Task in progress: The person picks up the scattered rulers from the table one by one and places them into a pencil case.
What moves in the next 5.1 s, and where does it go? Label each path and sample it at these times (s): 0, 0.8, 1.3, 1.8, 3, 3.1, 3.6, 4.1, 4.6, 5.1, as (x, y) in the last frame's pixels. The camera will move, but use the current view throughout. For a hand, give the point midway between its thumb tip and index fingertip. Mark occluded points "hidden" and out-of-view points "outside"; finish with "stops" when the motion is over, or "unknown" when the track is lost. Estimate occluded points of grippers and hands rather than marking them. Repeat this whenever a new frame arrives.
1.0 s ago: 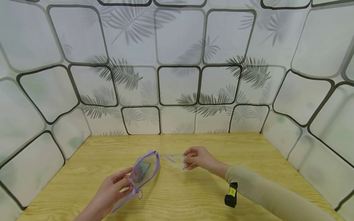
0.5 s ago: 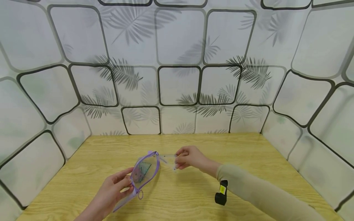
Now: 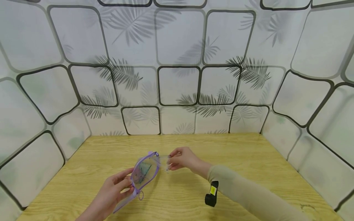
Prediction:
purple mesh pencil case: (141, 177) (141, 178) (141, 178) (141, 178) (142, 178) (142, 178) (145, 178) (146, 180) (146, 181) hidden
clear triangle ruler: (161, 161) (154, 164) (151, 166) (148, 169) hidden hidden hidden hidden hidden hidden
left hand: (133, 174) (133, 175) (134, 176) (134, 176) (136, 176) (136, 176) (139, 177) (144, 179) (149, 182) unknown
right hand: (168, 159) (161, 161) (158, 162) (154, 163) (155, 163) (156, 164) (158, 166) (168, 165) (178, 165) unknown

